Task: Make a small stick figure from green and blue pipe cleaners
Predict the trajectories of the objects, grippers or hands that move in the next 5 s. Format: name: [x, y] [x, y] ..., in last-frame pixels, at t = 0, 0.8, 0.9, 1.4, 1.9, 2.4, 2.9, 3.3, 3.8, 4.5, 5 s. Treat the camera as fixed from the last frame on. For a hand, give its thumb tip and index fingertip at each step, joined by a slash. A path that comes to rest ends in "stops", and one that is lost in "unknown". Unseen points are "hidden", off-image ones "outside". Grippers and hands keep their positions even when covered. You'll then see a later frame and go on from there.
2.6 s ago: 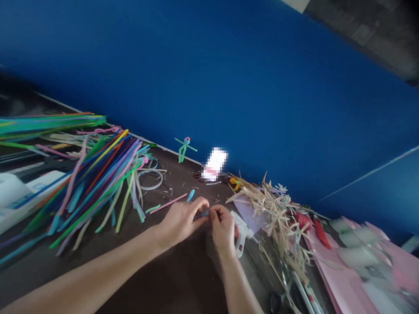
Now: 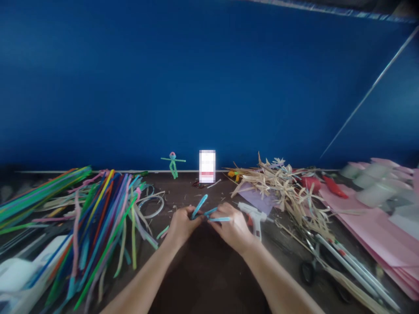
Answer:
blue and green pipe cleaner figure: [200, 213] [202, 213] [203, 210] [207, 207] [205, 205] [204, 205] [203, 206] [201, 207] [199, 207] [201, 214] [201, 205]
left hand: [203, 216]/[203, 216] [207, 219]/[206, 209] [202, 209]/[193, 194] [208, 219]/[211, 218] [209, 218]/[213, 217] [206, 216]/[209, 216] [205, 215]/[208, 215] [201, 211]/[204, 210] [203, 214]/[207, 213] [205, 216]/[207, 214] [204, 216]/[209, 217]
right hand: [211, 220]/[211, 224] [213, 213]/[216, 223] [215, 209]/[218, 220] [212, 214]/[214, 220] [212, 211]/[218, 223] [212, 213]/[209, 212] [209, 217]/[208, 206] [210, 217]/[204, 222] [209, 226]/[203, 225] [212, 219]/[206, 213] [213, 214]/[212, 216]

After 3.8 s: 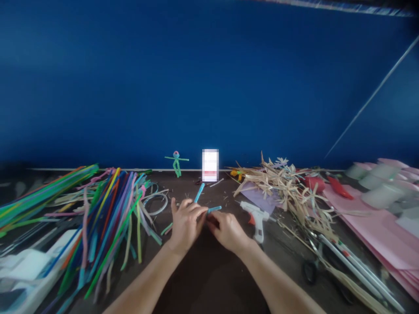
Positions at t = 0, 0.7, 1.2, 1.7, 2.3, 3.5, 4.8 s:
right hand: [212, 224]/[206, 222] [214, 217]/[209, 211] [216, 212]/[215, 214] [215, 211]/[220, 221] [225, 202]/[225, 206] [211, 222]/[209, 224] [214, 214]/[211, 212]

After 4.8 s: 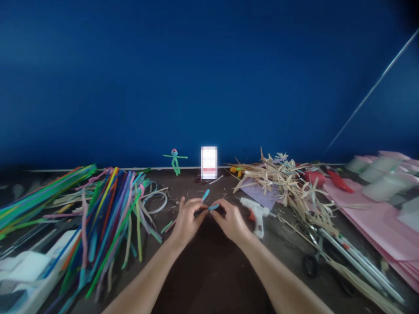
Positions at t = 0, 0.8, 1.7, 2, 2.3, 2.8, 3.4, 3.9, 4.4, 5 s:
left hand: [206, 210]/[209, 209] [207, 210]/[211, 208] [208, 215]/[211, 217] [208, 212]/[211, 213] [204, 209]/[206, 209] [204, 211]/[209, 212] [206, 210]/[210, 210] [203, 209]/[208, 209] [207, 215]/[211, 218] [205, 210]/[209, 209]
right hand: [214, 211]/[211, 209] [213, 209]/[213, 216] [218, 207]/[216, 207] [217, 208]/[216, 212] [215, 213]/[210, 217] [214, 211]/[212, 216] [217, 211]/[216, 221] [212, 219]/[213, 227] [219, 210]/[220, 219] [216, 210]/[214, 217]

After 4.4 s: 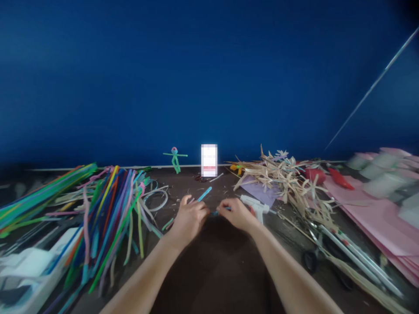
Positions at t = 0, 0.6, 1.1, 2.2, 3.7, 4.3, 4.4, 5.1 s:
left hand: [207, 212]/[212, 215] [205, 207]/[209, 206] stops
right hand: [219, 208]/[220, 216] [217, 207]/[215, 214] [215, 205]/[218, 220] [212, 217]/[209, 219] [212, 214]/[212, 221] [212, 216]/[212, 223] [213, 218]/[210, 224] [218, 213]/[211, 207]

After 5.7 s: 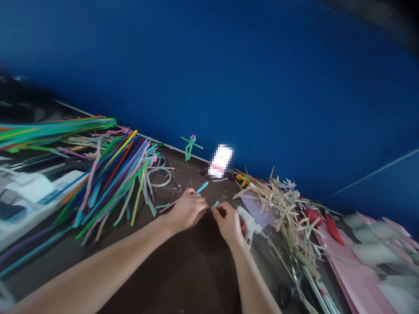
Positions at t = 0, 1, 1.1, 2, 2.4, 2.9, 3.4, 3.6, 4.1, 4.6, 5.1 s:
left hand: [208, 209]/[207, 213] [207, 204]/[209, 204] [206, 204]/[209, 205] [209, 209]/[208, 213] [211, 212]/[213, 213] [207, 204]/[209, 205] [207, 206]/[207, 207] [207, 207]/[207, 210] [210, 210]/[212, 212] stops
right hand: [214, 207]/[214, 212] [210, 214]/[208, 217] [210, 215]/[207, 218] [215, 206]/[217, 218] [217, 205]/[218, 209] [211, 212]/[211, 212] [214, 212]/[213, 211] [213, 211]/[213, 209] [219, 206]/[220, 214] [218, 205]/[218, 206] [222, 207]/[216, 202]

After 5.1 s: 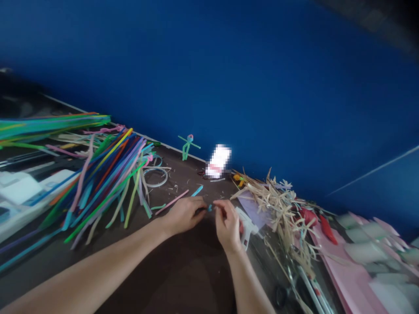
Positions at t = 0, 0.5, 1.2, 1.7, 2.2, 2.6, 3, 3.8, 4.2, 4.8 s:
blue and green pipe cleaner figure: [200, 200] [199, 200] [196, 198] [196, 198] [193, 194] stops
right hand: [219, 208]/[213, 203] [213, 212]/[210, 209] [213, 211]/[207, 211] [213, 213]/[207, 205] [210, 213]/[208, 211] [207, 211]/[209, 211] [208, 210]/[212, 212] [215, 212]/[211, 206] [214, 212]/[208, 210] [213, 213]/[208, 213]

